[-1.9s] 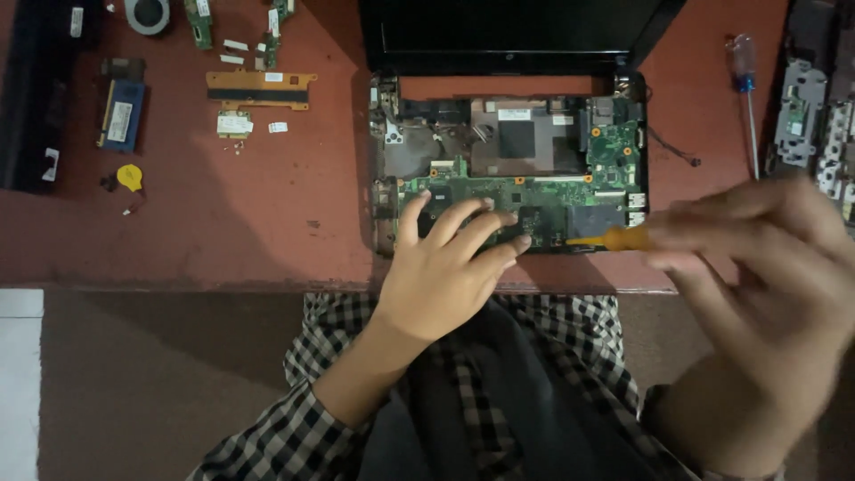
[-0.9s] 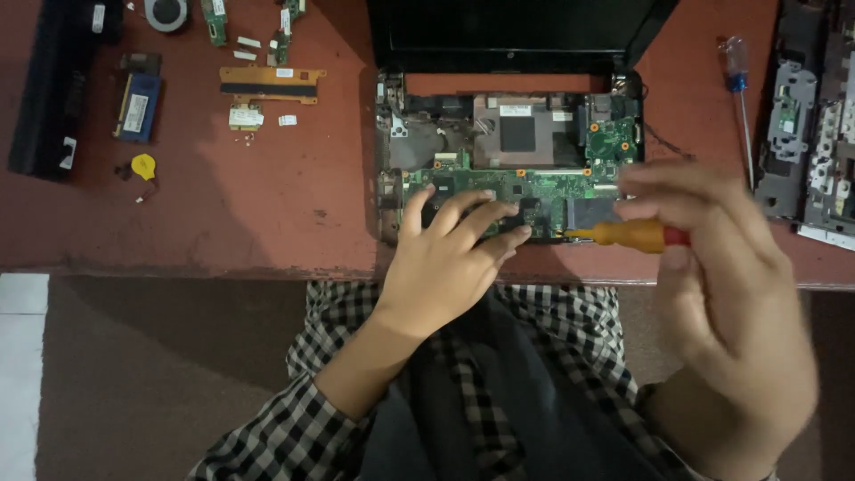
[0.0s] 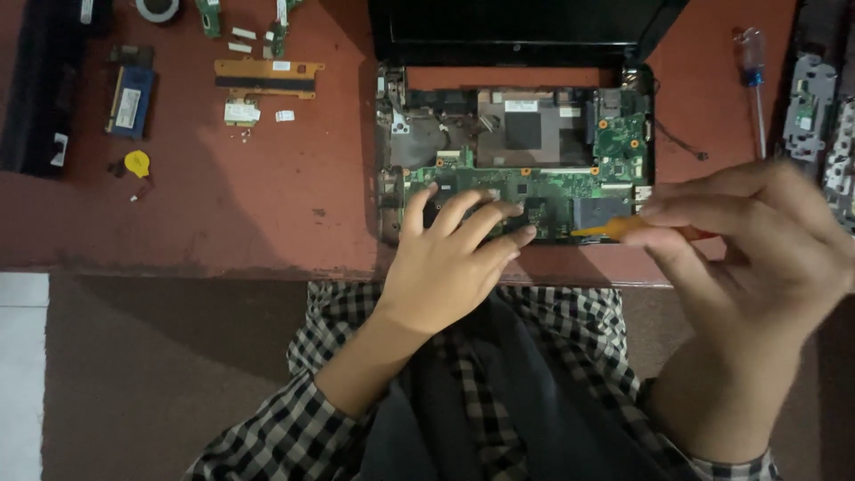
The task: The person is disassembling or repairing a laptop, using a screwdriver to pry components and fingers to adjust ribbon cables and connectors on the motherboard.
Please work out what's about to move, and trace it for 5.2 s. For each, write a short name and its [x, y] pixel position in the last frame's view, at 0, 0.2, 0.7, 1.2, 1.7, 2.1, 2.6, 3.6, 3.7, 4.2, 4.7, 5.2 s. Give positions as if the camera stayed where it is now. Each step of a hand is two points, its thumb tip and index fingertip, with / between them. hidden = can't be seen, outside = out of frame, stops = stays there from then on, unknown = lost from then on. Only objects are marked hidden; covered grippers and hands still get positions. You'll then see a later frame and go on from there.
orange screwdriver with yellow shaft: [631, 230] [632, 225] [628, 227] [612, 232] [633, 230] [636, 230] [634, 232] [618, 239] [616, 240] [601, 248] [653, 233] [707, 247]
right hand: [617, 236]/[649, 201] [671, 232]/[645, 192] [654, 229]/[655, 208] [608, 244]/[631, 218] [644, 242]/[661, 204] [669, 242]/[653, 204] [676, 245]/[653, 198] [607, 247]/[638, 221] [611, 248]/[637, 222] [600, 264]/[617, 240] [617, 206]/[643, 204] [722, 195]/[767, 207]

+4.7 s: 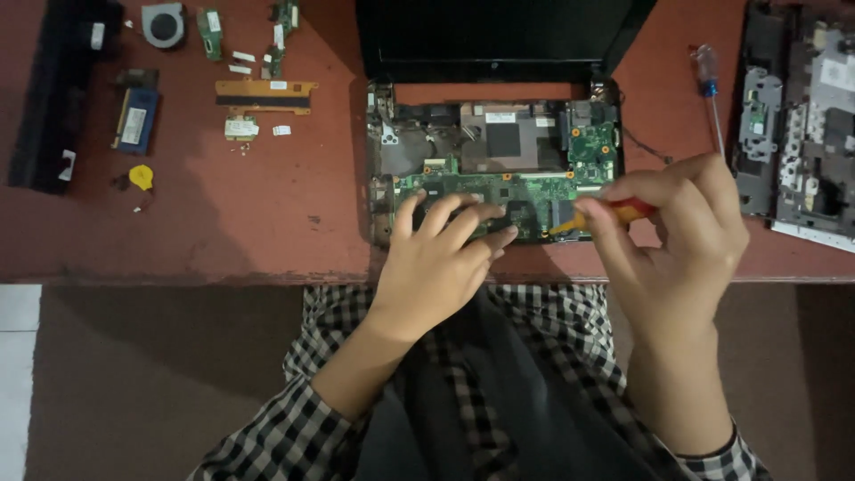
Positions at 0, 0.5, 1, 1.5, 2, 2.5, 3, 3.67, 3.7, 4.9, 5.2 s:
orange screwdriver with yellow shaft: [609, 214] [655, 221] [676, 172] [664, 166] stops
left hand: [496, 247]/[506, 237] [498, 255]/[508, 240] [354, 184]/[366, 175] [368, 184]/[380, 179] [360, 186]/[364, 175] [376, 196]/[385, 183] [385, 198]/[381, 180] stops
right hand: [583, 197]/[606, 196] [677, 188]/[715, 196] [679, 178]/[683, 186] [662, 190]/[664, 173] [658, 186]/[663, 172] [652, 187]/[667, 163] [681, 160]/[689, 151] [462, 169]/[456, 149] [464, 170]/[455, 150] [452, 180]/[446, 169] [452, 179]/[445, 169]

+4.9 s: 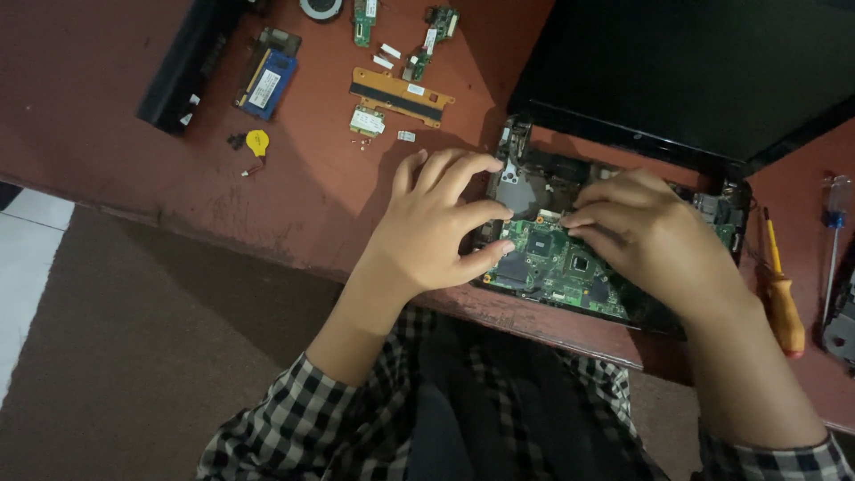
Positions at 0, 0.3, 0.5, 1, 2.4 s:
left hand: [509, 242]/[501, 221] [509, 243]/[500, 221] [509, 243]/[500, 222] [510, 243]/[503, 220] [535, 226]/[537, 204]

